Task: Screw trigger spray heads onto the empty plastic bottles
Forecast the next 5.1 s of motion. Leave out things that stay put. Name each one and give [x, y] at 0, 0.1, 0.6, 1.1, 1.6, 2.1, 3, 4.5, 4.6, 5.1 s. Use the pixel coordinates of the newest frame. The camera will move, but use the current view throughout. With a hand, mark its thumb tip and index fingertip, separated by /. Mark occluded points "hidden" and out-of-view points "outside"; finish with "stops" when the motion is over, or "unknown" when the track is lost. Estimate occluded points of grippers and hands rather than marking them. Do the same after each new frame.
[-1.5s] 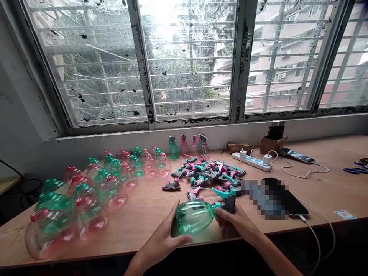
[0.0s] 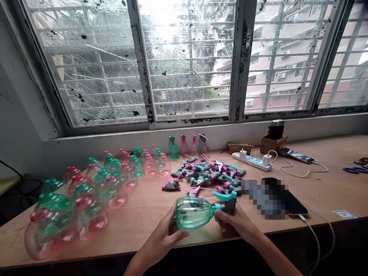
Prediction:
right hand: [215, 211]/[216, 215] [215, 209]/[217, 217] [215, 209]/[215, 211] [215, 207]/[218, 215] [215, 208]/[217, 211] [214, 209]/[218, 216] [215, 208]/[218, 215] [215, 207]/[216, 211] [215, 207]/[216, 210] [215, 205]/[215, 205]

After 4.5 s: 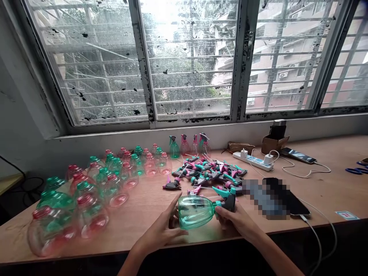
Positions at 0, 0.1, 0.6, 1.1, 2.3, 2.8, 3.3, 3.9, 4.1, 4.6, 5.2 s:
right hand: [216, 207]/[217, 210] [216, 206]/[217, 210] [216, 204]/[215, 204] [217, 203]/[217, 207] [217, 203]/[217, 206] stops

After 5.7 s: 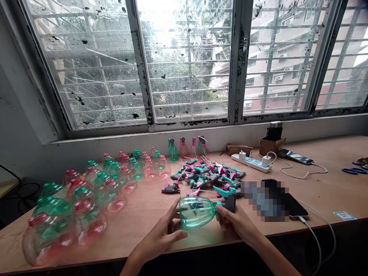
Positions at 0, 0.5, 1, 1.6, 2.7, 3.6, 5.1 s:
right hand: [216, 206]/[218, 213] [216, 205]/[216, 207] [216, 206]/[215, 208] [216, 206]/[215, 210] [216, 207]/[213, 207] [215, 207]/[216, 212] [216, 206]/[216, 208]

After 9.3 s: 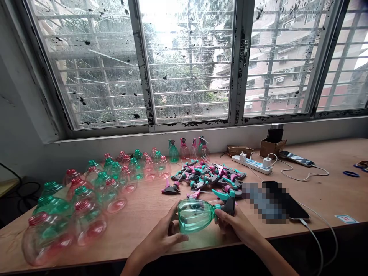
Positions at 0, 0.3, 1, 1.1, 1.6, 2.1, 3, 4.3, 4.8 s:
left hand: [187, 239]/[186, 200] [186, 237]/[179, 196] [186, 237]/[181, 197] [187, 237]/[184, 199] [188, 237]/[184, 199] [187, 239]/[181, 197] [186, 237]/[179, 196] [187, 238]/[182, 198] [187, 239]/[182, 198]

